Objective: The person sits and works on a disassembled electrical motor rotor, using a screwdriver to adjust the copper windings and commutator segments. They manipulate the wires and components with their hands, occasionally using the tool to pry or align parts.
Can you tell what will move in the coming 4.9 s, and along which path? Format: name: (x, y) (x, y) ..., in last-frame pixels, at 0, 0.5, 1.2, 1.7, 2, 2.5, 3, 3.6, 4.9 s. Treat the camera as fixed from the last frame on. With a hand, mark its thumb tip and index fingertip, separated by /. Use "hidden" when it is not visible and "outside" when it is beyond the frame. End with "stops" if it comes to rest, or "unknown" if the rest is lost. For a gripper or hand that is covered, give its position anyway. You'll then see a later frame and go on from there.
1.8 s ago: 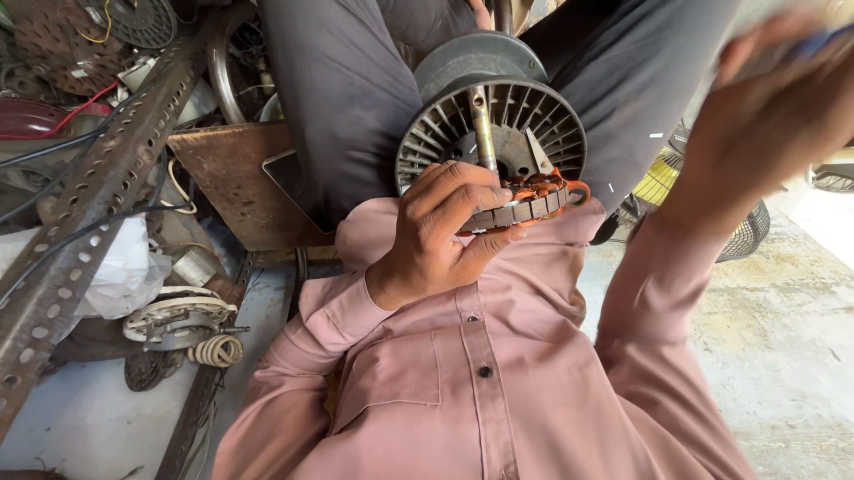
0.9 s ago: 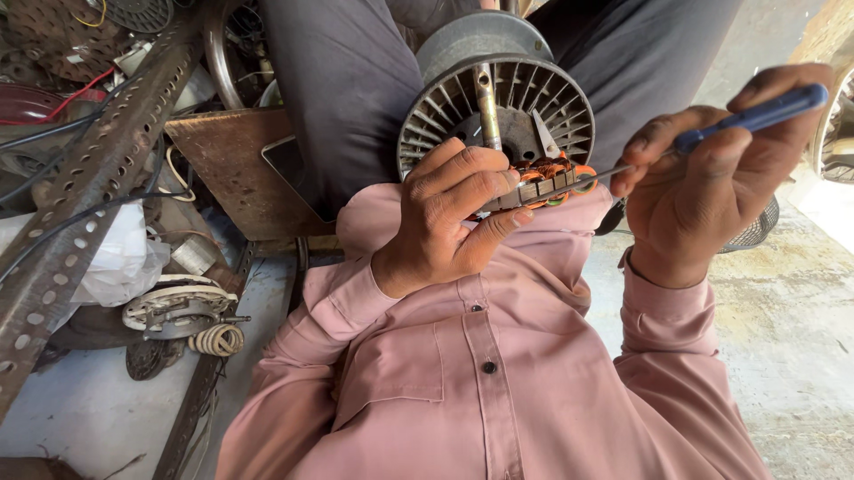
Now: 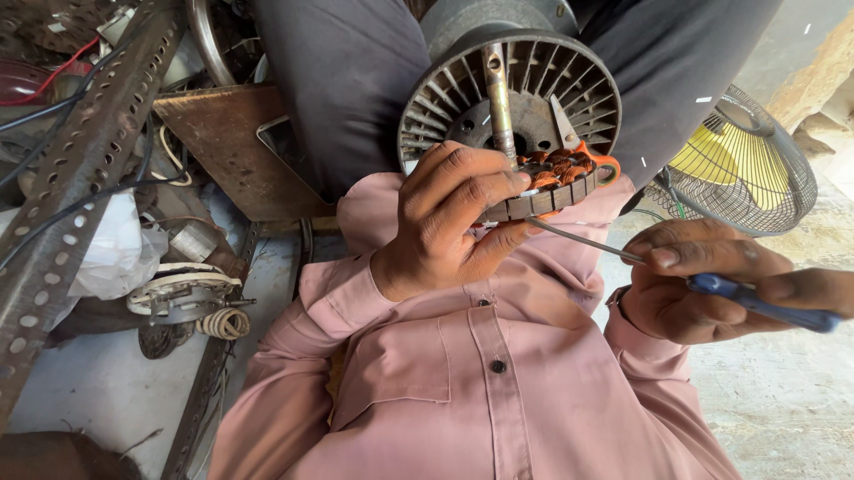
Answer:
copper-wound motor rotor with shaft: (527, 195) (523, 192) (520, 191) (523, 201) (527, 201) (523, 197) (519, 200) (509, 203) (510, 199)
blue-handled screwdriver: (701, 281) (683, 267) (630, 231) (722, 226) (710, 283) (614, 329) (627, 324) (687, 283) (652, 344)
left hand: (544, 229)/(518, 179) (513, 228)/(488, 223) (511, 223)/(506, 223) (537, 235)/(505, 184) (523, 231)/(511, 179) (528, 220)/(506, 181) (531, 224)/(500, 186) (529, 224)/(491, 197) (534, 233)/(470, 204)
right hand: (729, 302)/(763, 283) (700, 280)/(748, 272) (637, 245)/(657, 228) (756, 239)/(744, 221) (739, 304)/(735, 275) (608, 329)/(639, 329) (624, 329)/(641, 324) (670, 301)/(673, 275) (609, 316)/(646, 315)

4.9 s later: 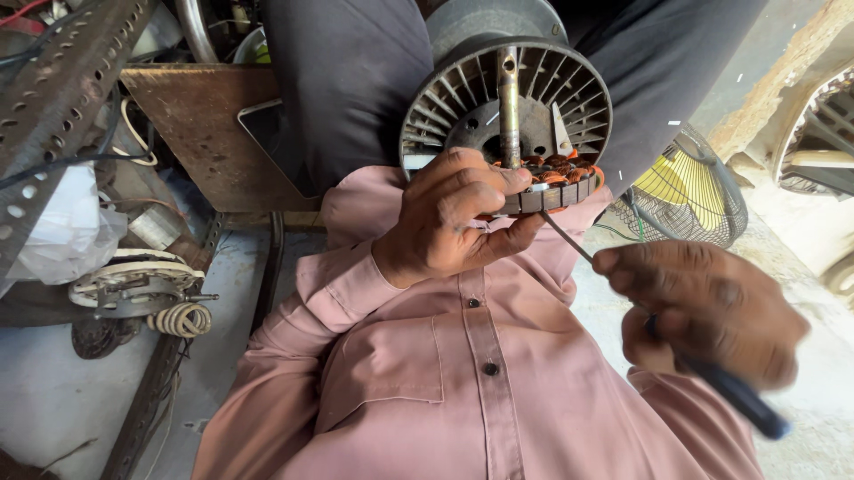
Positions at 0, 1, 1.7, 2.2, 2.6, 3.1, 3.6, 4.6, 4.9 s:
copper-wound motor rotor with shaft: (531, 191) (533, 192) (482, 216) (534, 198) (538, 189) (542, 186) (532, 195) (535, 191) (539, 189)
blue-handled screwdriver: (667, 333) (680, 296) (614, 301) (661, 311) (662, 310) (759, 182) (735, 147) (720, 107) (655, 63)
left hand: (546, 227)/(498, 192) (551, 225)/(499, 190) (497, 233)/(446, 201) (545, 219)/(494, 196) (553, 215)/(517, 178) (548, 222)/(520, 199) (547, 234)/(511, 164) (554, 213)/(520, 185) (558, 214)/(521, 186)
right hand: (628, 307)/(659, 307) (623, 257)/(636, 247) (547, 287)/(550, 274) (600, 267)/(612, 263) (591, 284)/(611, 259) (725, 183)/(720, 166) (695, 161)/(684, 142) (655, 139)/(663, 107) (607, 105)/(612, 93)

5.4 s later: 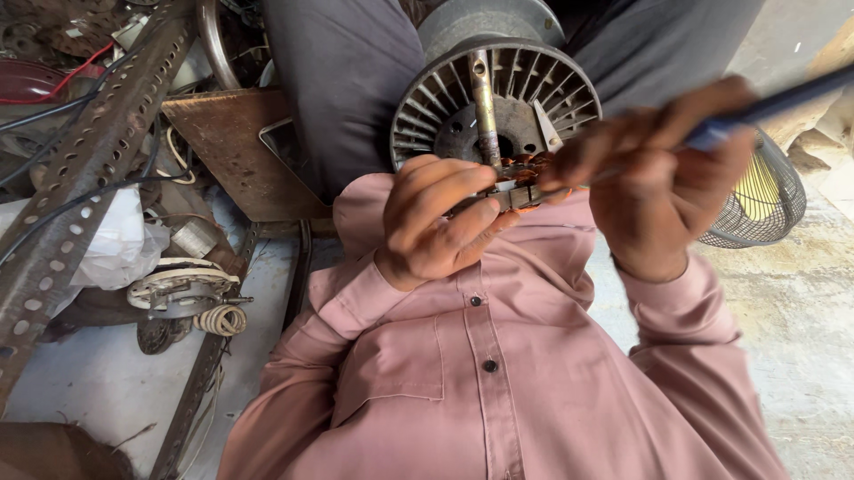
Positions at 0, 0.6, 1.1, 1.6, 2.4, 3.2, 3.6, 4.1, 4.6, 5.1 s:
copper-wound motor rotor with shaft: (507, 188) (504, 189) (504, 197) (504, 193) (520, 201) (495, 202) (494, 202) (497, 200) (493, 225) (523, 171)
blue-handled screwdriver: (705, 136) (693, 195) (681, 139) (690, 203) (663, 120) (595, 101) stops
left hand: (516, 216)/(493, 201) (501, 217)/(503, 223) (514, 214)/(480, 165) (502, 215)/(495, 219) (506, 226)/(506, 222) (520, 225)/(492, 135) (518, 222)/(512, 154) (522, 222)/(519, 170) (499, 269)/(474, 202) (426, 175)/(416, 160)
right hand: (654, 159)/(668, 120) (653, 208)/(665, 177) (633, 171)/(645, 147) (637, 217)/(658, 181) (634, 161)/(651, 159) (531, 198)/(524, 178) (533, 201)/(522, 184) (533, 200)/(530, 179) (567, 222)/(572, 181) (607, 199)/(615, 202)

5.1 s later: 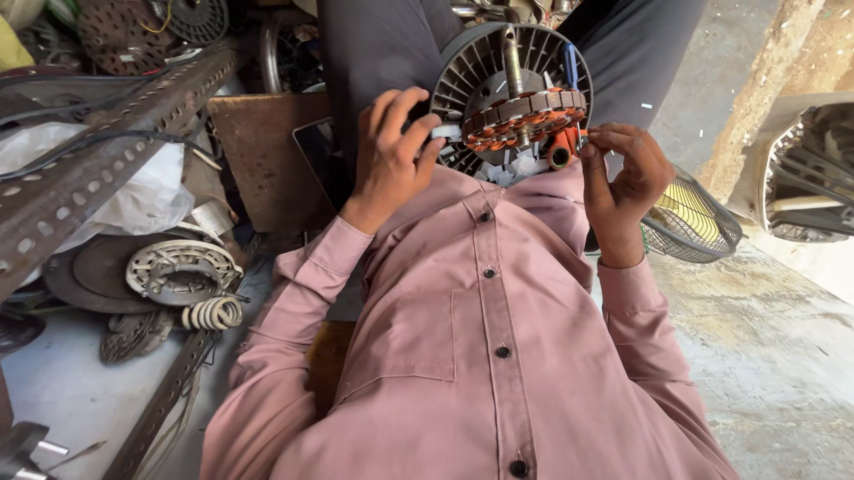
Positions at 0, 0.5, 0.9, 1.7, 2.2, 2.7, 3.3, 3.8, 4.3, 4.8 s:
small white insulation paper piece: (447, 132) (448, 136) (450, 138) (462, 158) (482, 178) (527, 197) (528, 192) (529, 196) (535, 198) (543, 206)
left hand: (441, 141)/(435, 124) (449, 136)/(436, 132) (450, 137)/(440, 140) (458, 152)/(450, 156) (479, 178)/(474, 176) (527, 195)/(523, 202) (519, 185)/(520, 187) (530, 191)/(523, 191) (534, 195)/(532, 197) (543, 202)/(540, 206)
right hand: (588, 139)/(594, 139) (575, 155)/(582, 153) (513, 184)/(527, 184) (464, 164)/(464, 161) (489, 184)/(490, 183) (539, 201)/(531, 194) (526, 199)/(533, 187) (535, 199)/(538, 189) (540, 202)/(541, 192) (556, 212)/(548, 199)

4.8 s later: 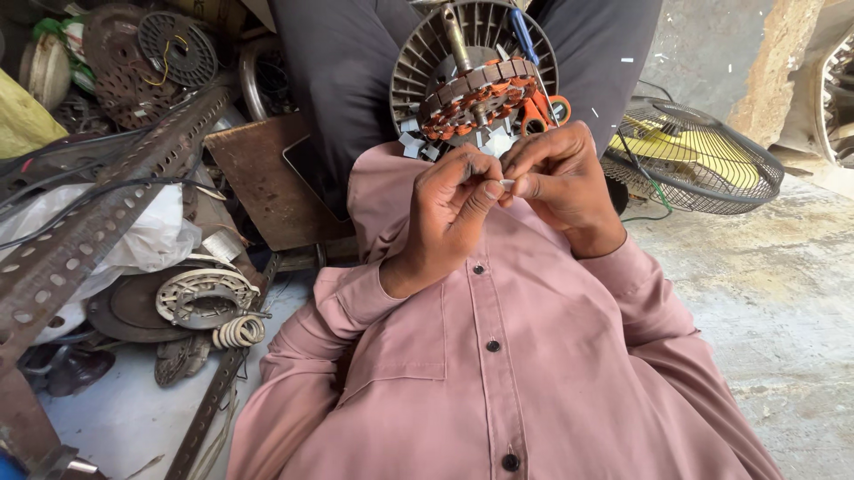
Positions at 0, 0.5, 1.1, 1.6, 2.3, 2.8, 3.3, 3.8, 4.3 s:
copper-wound motor rotor with shaft: (476, 95) (476, 95) (486, 95) (481, 97) (475, 92) (470, 87) (451, 68) stops
small white insulation paper piece: (506, 184) (501, 184) (520, 119) (499, 98) (481, 92) (476, 91) (477, 97) (476, 98) (475, 105)
left hand: (501, 181)/(502, 185) (498, 183)/(497, 181) (476, 122)/(479, 103) (471, 127)/(475, 114) (476, 127)/(480, 108) (470, 121)/(474, 98) (463, 98)/(447, 32) (467, 109)/(460, 40) (475, 111)/(444, 48)
right hand: (522, 188)/(514, 176) (506, 186)/(509, 177) (527, 117)/(533, 115) (507, 97)/(507, 91) (496, 100)/(490, 82) (489, 93)/(482, 81) (498, 97)/(480, 84) (495, 99)/(479, 83) (499, 120)/(506, 100)

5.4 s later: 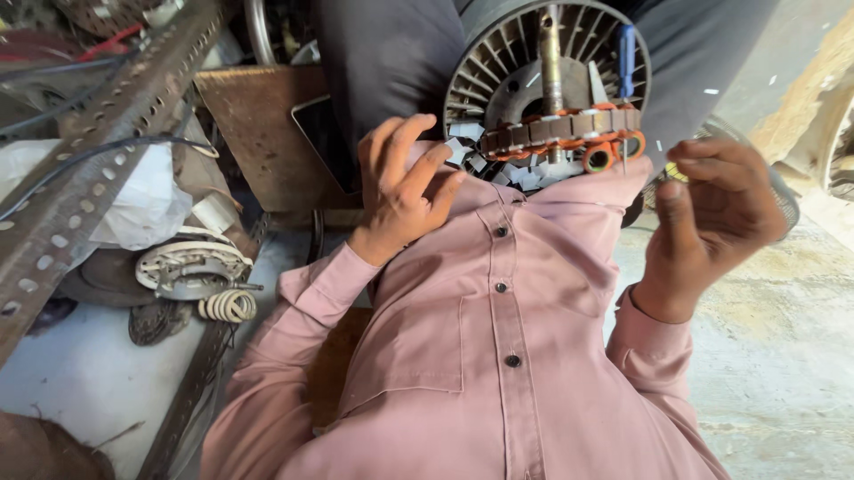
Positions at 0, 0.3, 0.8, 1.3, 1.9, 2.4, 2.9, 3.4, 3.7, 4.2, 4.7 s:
copper-wound motor rotor with shaft: (556, 132) (556, 132) (556, 132) (556, 132) (556, 132) (556, 132) (556, 132) (556, 132) (556, 132) (556, 132) (566, 110)
small white insulation paper piece: hidden (458, 147) (517, 189) (550, 216) (559, 224) (549, 209) (562, 221) (561, 211) (560, 205) (595, 178) (597, 127)
left hand: (463, 172)/(450, 147) (460, 152)/(451, 133) (507, 209)/(509, 188) (544, 219)/(537, 212) (558, 229)/(552, 224) (536, 202)/(543, 196) (560, 225)/(552, 216) (563, 211)/(555, 213) (566, 208)/(555, 206) (570, 165)/(579, 137) (539, 130)/(552, 128)
right hand: (662, 176)/(682, 163) (639, 190)/(660, 179) (534, 213)/(537, 198) (563, 218)/(561, 203) (568, 224)/(564, 214) (550, 215)/(562, 206) (571, 218)/(579, 215) (568, 214)/(565, 198) (567, 202)/(569, 189) (599, 179)/(611, 171) (610, 129)/(618, 127)

